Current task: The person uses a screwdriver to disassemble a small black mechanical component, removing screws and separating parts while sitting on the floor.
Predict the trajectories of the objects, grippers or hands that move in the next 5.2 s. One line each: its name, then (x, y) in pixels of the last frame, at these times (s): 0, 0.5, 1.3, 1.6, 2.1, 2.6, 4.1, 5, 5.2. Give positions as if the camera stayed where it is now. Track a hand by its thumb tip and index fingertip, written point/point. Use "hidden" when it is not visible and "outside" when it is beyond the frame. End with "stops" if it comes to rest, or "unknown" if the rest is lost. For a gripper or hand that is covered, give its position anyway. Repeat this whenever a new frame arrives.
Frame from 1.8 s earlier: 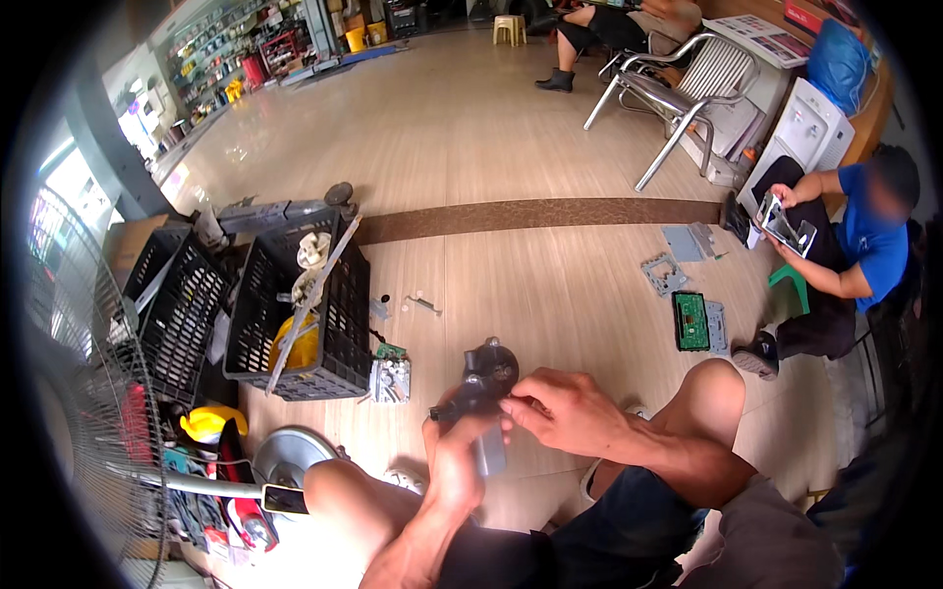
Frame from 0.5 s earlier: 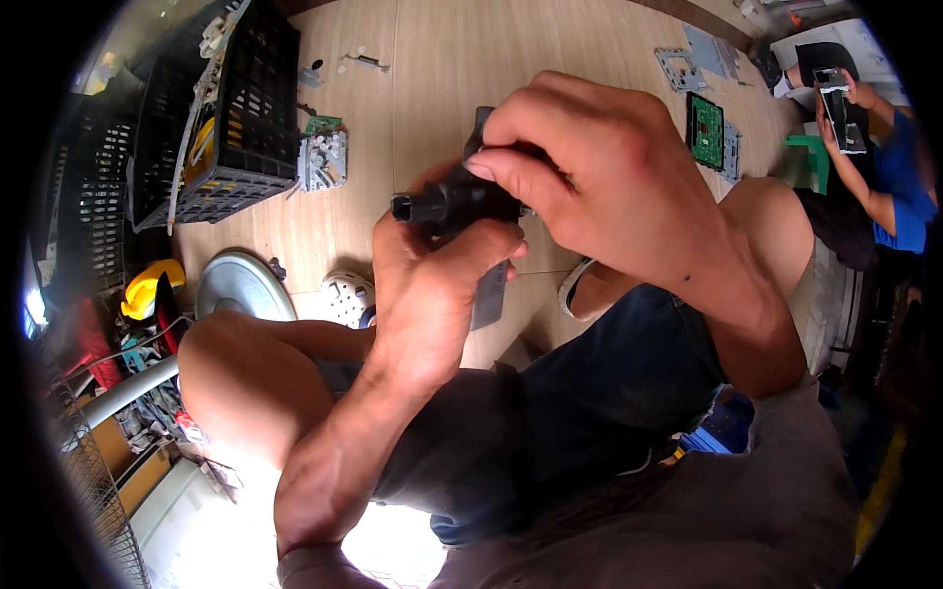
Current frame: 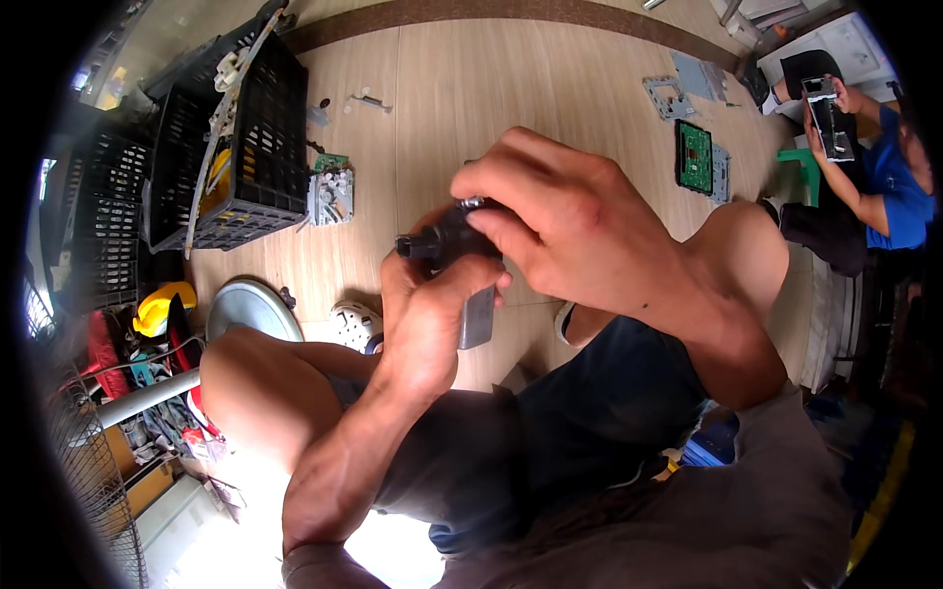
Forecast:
black geared motor with gray metal casing: (460, 243) (462, 244) (458, 239) (459, 238) (452, 242) (448, 234) (429, 235) stops
left hand: (492, 260)/(491, 220) (494, 262)/(490, 218) (487, 260)/(488, 219) (490, 258)/(491, 220) (483, 258)/(481, 217) (483, 249)/(481, 210) (455, 252)/(451, 214) stops
right hand: (487, 217)/(484, 200) (492, 212)/(494, 196) (486, 212)/(498, 195) (500, 215)/(489, 197) (477, 211)/(493, 190) (491, 214)/(486, 195) (461, 215)/(452, 190) (463, 221)/(455, 202) (462, 223)/(457, 202)

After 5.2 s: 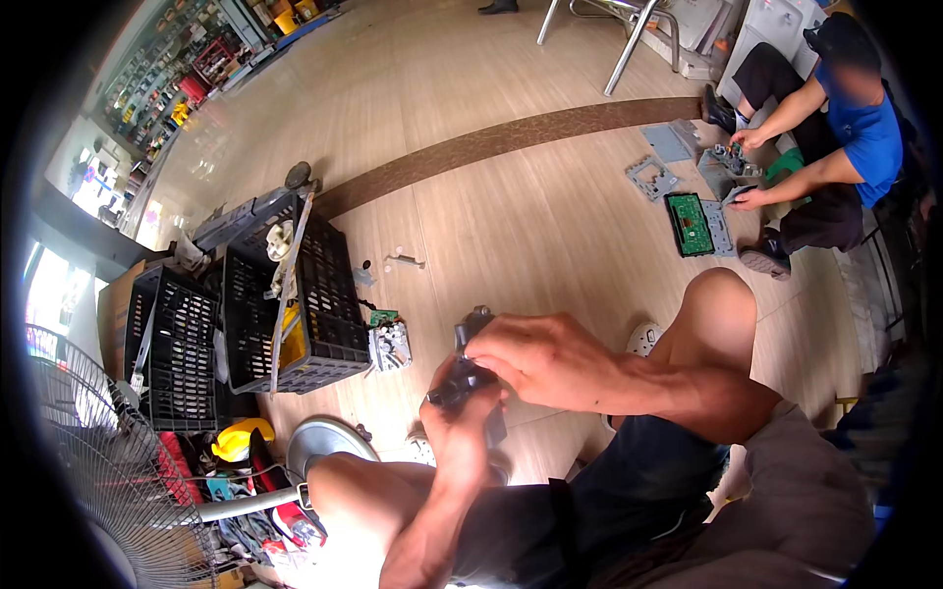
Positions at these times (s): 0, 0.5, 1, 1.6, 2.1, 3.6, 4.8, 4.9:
black geared motor with gray metal casing: (467, 377) (457, 380) (445, 382) (442, 379) (456, 375) (476, 344) (472, 382) (473, 385)
left hand: (490, 382)/(478, 353) (482, 386)/(465, 352) (478, 387)/(468, 355) (467, 383)/(457, 360) (481, 381)/(472, 355) (499, 345)/(494, 325) (502, 385)/(490, 365) (506, 386)/(492, 363)
right hand: (485, 365)/(477, 353) (492, 372)/(481, 359) (467, 362)/(484, 352) (469, 376)/(468, 356) (472, 361)/(486, 350) (485, 331)/(490, 321) (487, 380)/(497, 366) (491, 385)/(498, 371)

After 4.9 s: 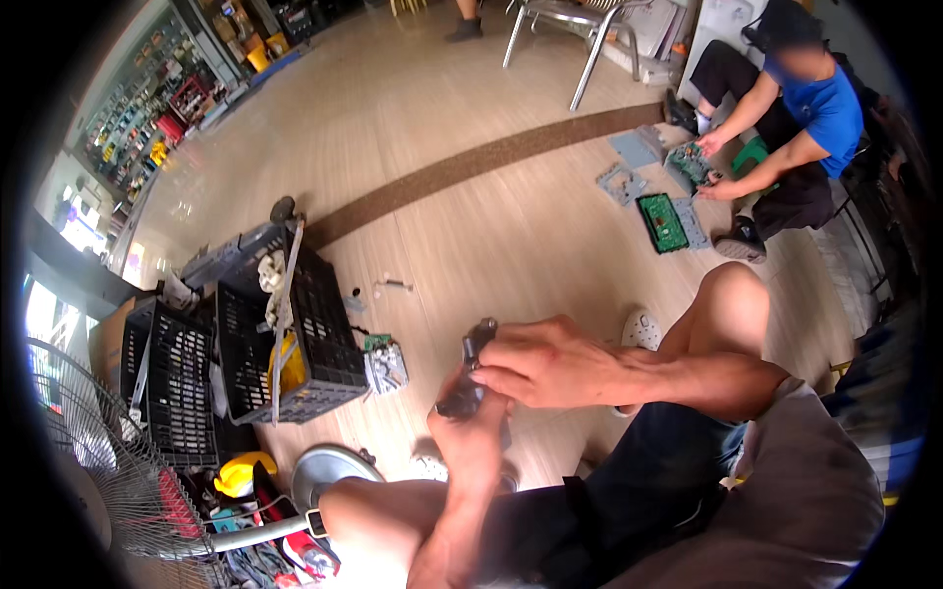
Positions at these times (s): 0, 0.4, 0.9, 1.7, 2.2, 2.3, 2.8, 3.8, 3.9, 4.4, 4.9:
black geared motor with gray metal casing: (469, 384) (455, 394) (457, 362) (436, 362) (433, 362) (433, 361) (435, 360) (427, 368) stops
red-handled screwdriver: hidden hidden (584, 225) (551, 296) (540, 303) (541, 303) (545, 305) (524, 299) (525, 298) (519, 296) (515, 310)
left hand: (500, 381)/(484, 362) (492, 383)/(462, 359) (474, 364)/(460, 353) (442, 372)/(442, 359) (451, 373)/(443, 360) (452, 372)/(444, 359) (455, 371)/(445, 359) (457, 378)/(442, 364) (456, 377)/(441, 363) (451, 374)/(439, 363) (452, 365)/(438, 357)
right hand: (486, 379)/(491, 365) (482, 372)/(487, 359) (536, 220)/(520, 200) (559, 247)/(541, 256) (585, 248)/(555, 263) (586, 248)/(556, 266) (572, 254)/(555, 267) (519, 314)/(520, 256) (515, 309)/(522, 251) (531, 297)/(521, 251) (521, 319)/(519, 270)

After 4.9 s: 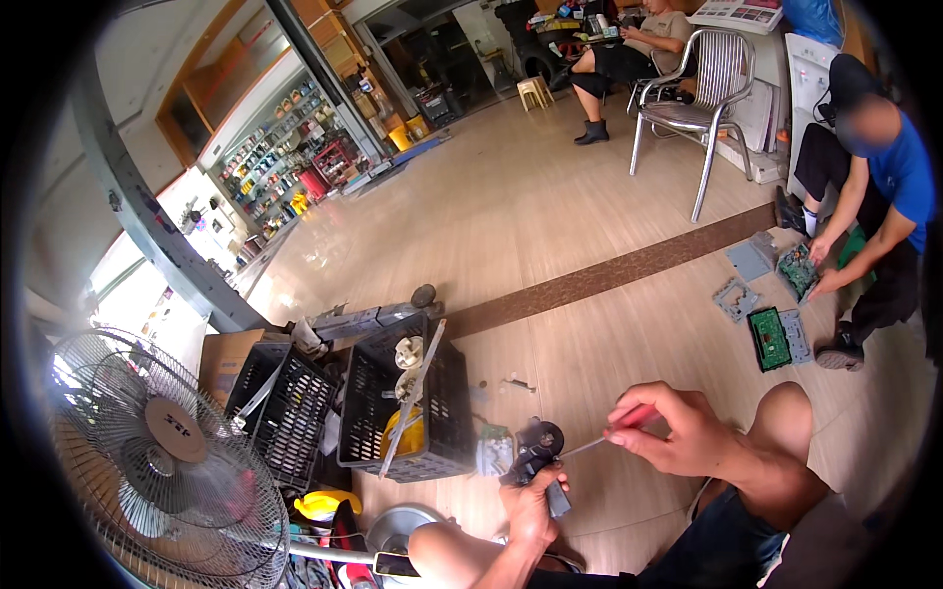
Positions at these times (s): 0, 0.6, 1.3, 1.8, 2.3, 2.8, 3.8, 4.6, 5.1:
red-handled screwdriver: (614, 431) (614, 429) (604, 434) (612, 433) (612, 435) (615, 429) (630, 411) (625, 425) (622, 429)
right hand: (618, 439)/(622, 402) (615, 436)/(614, 399) (609, 441)/(605, 412) (612, 441)/(607, 414) (613, 442)/(611, 409) (619, 438)/(613, 401) (645, 411)/(646, 366) (646, 432)/(643, 397) (641, 430)/(642, 395)

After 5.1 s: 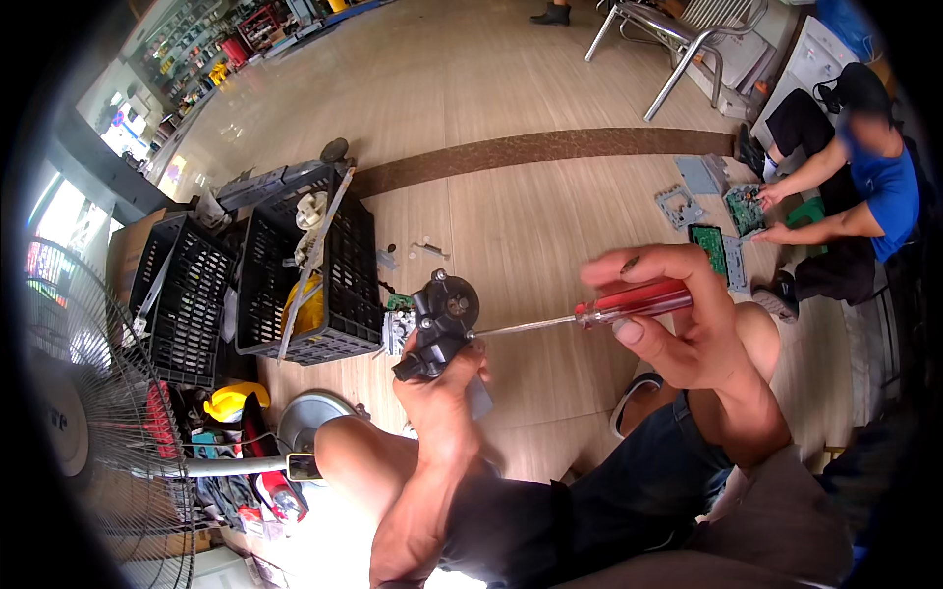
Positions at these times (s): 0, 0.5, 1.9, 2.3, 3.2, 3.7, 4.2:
right hand: (612, 320)/(623, 271) (608, 324)/(624, 272) (606, 321)/(614, 274) (606, 329)/(616, 272) (596, 343)/(611, 282) stops

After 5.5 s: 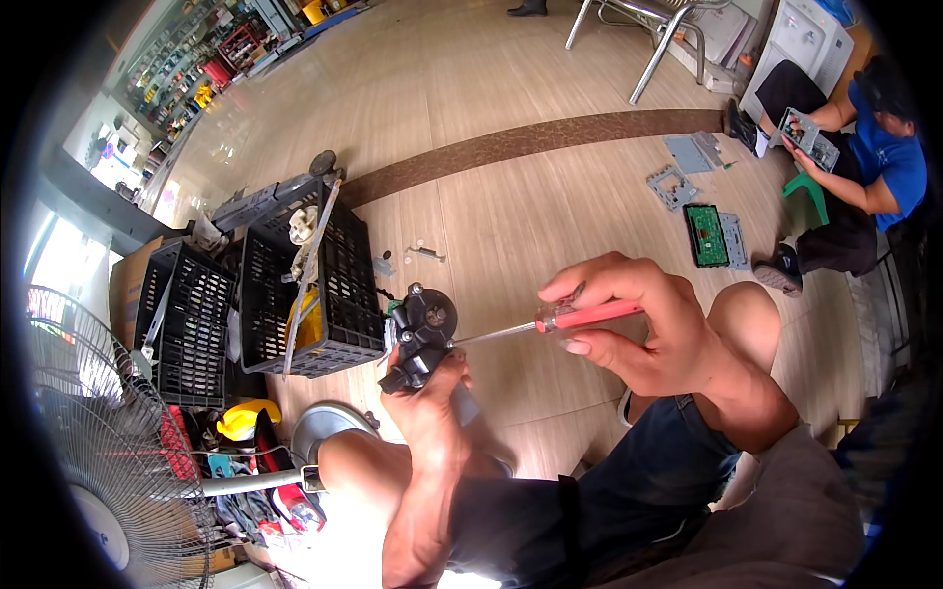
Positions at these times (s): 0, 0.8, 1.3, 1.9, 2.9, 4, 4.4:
red-handled screwdriver: (553, 322) (552, 319) (554, 322) (569, 317) (576, 316) stops
right hand: (571, 330)/(582, 300) (574, 331)/(581, 286) (581, 329)/(577, 283) (592, 327)/(588, 277) (606, 297)/(593, 261) stops

